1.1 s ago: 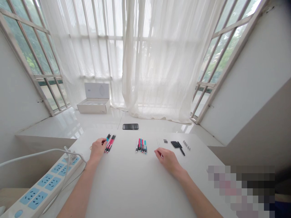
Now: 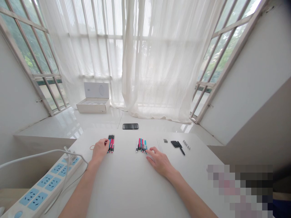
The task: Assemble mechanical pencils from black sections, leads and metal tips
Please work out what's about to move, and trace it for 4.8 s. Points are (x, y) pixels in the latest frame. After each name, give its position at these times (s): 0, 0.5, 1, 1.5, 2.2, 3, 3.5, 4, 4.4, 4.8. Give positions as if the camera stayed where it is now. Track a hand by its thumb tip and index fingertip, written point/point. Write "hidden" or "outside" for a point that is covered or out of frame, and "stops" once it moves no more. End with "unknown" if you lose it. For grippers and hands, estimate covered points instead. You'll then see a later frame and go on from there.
teal pencil barrel: (145, 146) (149, 150) (150, 153) (146, 153) (142, 155) (141, 155) (142, 159) stops
thin lead refill: hidden hidden hidden hidden hidden (158, 143) (155, 149) (152, 150) stops
left hand: (108, 142)/(109, 142) (112, 144)/(112, 142) (121, 144)/(122, 142) (141, 156)/(141, 156) (145, 158)/(145, 160) (143, 159)/(144, 156) (143, 163)/(147, 162) (143, 162)/(147, 161) (144, 163)/(146, 164) (143, 162)/(147, 164)
right hand: (149, 157)/(146, 153) (152, 155)/(153, 157) (155, 157)/(153, 158) (151, 159)/(151, 158) (160, 149)/(163, 153) (159, 145)/(161, 151) (150, 153)/(149, 155) (148, 154)/(146, 150) (150, 151)/(148, 155) (151, 152)/(149, 155)

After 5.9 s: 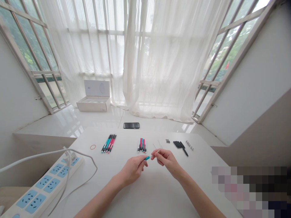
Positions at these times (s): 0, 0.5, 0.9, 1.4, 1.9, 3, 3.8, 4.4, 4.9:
thin lead refill: (156, 153) (156, 154) (156, 153) (156, 153) (155, 154) (152, 158) (154, 168) (148, 159) (148, 158)
small metal spring: hidden hidden hidden hidden hidden hidden (168, 142) (157, 152) (152, 157)
left hand: (146, 161)/(150, 165) (146, 162)/(150, 166) (146, 162)/(149, 167) (145, 162)/(151, 163) (145, 162)/(150, 164) (148, 164)/(151, 166) (147, 170)/(145, 173) (143, 161)/(141, 166) (143, 161)/(141, 165)
right hand: (155, 153)/(152, 156) (155, 153)/(153, 157) (156, 153)/(153, 156) (155, 154)/(153, 157) (153, 155)/(151, 158) (149, 160)/(151, 163) (170, 146)/(169, 144) (159, 153)/(157, 154) (153, 158)/(153, 160)

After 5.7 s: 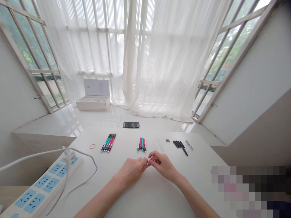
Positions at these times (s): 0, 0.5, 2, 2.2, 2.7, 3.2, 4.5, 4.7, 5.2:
black grip section: (185, 152) (184, 150) (147, 161) (146, 162) (146, 162) (147, 162) (148, 162) (147, 162) (146, 160)
silver metal tip: (192, 149) (192, 149) (192, 149) (192, 149) (192, 149) (192, 149) (193, 147) (193, 149) (174, 142)
right hand: (149, 162)/(149, 161) (182, 146)/(183, 148) (150, 162)/(148, 161) (150, 162)/(149, 163) (150, 161)/(150, 165) (150, 161)/(153, 167) (191, 145)/(194, 144) (191, 148)/(194, 148) (175, 143)/(175, 143)

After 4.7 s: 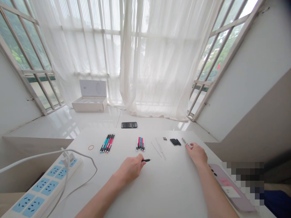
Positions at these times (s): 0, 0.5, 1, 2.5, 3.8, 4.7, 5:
teal pencil barrel: hidden hidden hidden hidden (141, 146) (116, 141) (114, 141)
gray pencil barrel: (143, 144) (143, 144) (143, 144) (143, 144) hidden (147, 149) (148, 149)
black grip section: (146, 160) (145, 158) (145, 157) (147, 157) (146, 142) (118, 137) (116, 137)
silver metal tip: (189, 146) (171, 140) (149, 156) hidden (149, 139) hidden hidden
left hand: (143, 163)/(142, 164) (142, 160)/(141, 162) (142, 159)/(141, 162) (143, 160)/(143, 161) (135, 152)/(138, 149) (114, 146)/(115, 148) (114, 147)/(115, 147)
right hand: (187, 146)/(190, 145) (172, 141)/(172, 141) (150, 157)/(149, 157) (151, 155)/(158, 162) (158, 146)/(160, 155) (151, 154)/(150, 156) (151, 153)/(151, 153)

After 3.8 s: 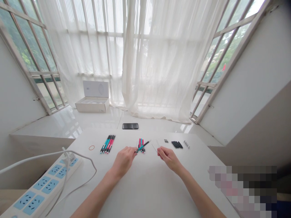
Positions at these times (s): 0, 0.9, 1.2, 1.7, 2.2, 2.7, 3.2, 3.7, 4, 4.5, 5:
teal pencil barrel: (140, 148) (116, 142) (114, 142) (113, 145) stops
gray pencil barrel: hidden (147, 151) (148, 151) (146, 150) (138, 158) (139, 156) (140, 156) (140, 156) (141, 157) (141, 157) (140, 160)
thin lead refill: hidden hidden hidden hidden hidden hidden hidden hidden (162, 156) (160, 154) (154, 159)
black grip section: (146, 144) (118, 138) (116, 138) stops
left hand: (135, 154)/(138, 151) (114, 147)/(115, 149) (114, 148)/(115, 148) (138, 153)/(139, 153) (140, 150)/(141, 157) (143, 154)/(142, 161) (144, 157)/(142, 163) (144, 159)/(143, 165) (144, 159)/(142, 166) stops
right hand: (158, 149)/(160, 158) (151, 157)/(151, 158) (151, 155)/(152, 155) (151, 156)/(154, 159) (163, 147)/(164, 150) (162, 151)/(163, 154) (164, 153)/(164, 154) (164, 153)/(164, 155) (165, 152)/(165, 154) (165, 153)/(165, 155) (156, 161)/(156, 162)

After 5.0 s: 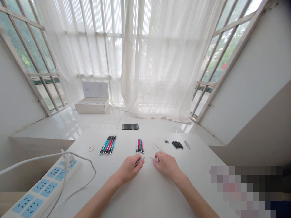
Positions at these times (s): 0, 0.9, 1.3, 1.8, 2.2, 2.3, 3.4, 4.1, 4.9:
thin lead refill: (154, 160) (153, 154) (153, 153) (149, 157) (150, 158) (150, 158) (150, 157) (150, 158) (148, 156)
left hand: (144, 161)/(141, 168) (144, 163)/(145, 165) (144, 162)/(144, 165) (145, 162)/(146, 166) (145, 162)/(146, 166) (145, 162)/(146, 167) (145, 161)/(146, 167) (145, 162)/(145, 167) (143, 159)/(144, 164)
right hand: (156, 161)/(156, 162) (158, 150)/(159, 151) (155, 152)/(156, 153) (148, 159)/(147, 160) (148, 161)/(147, 162) (148, 161)/(147, 162) (149, 160)/(147, 162) (147, 161)/(146, 162) (170, 148)/(167, 142)

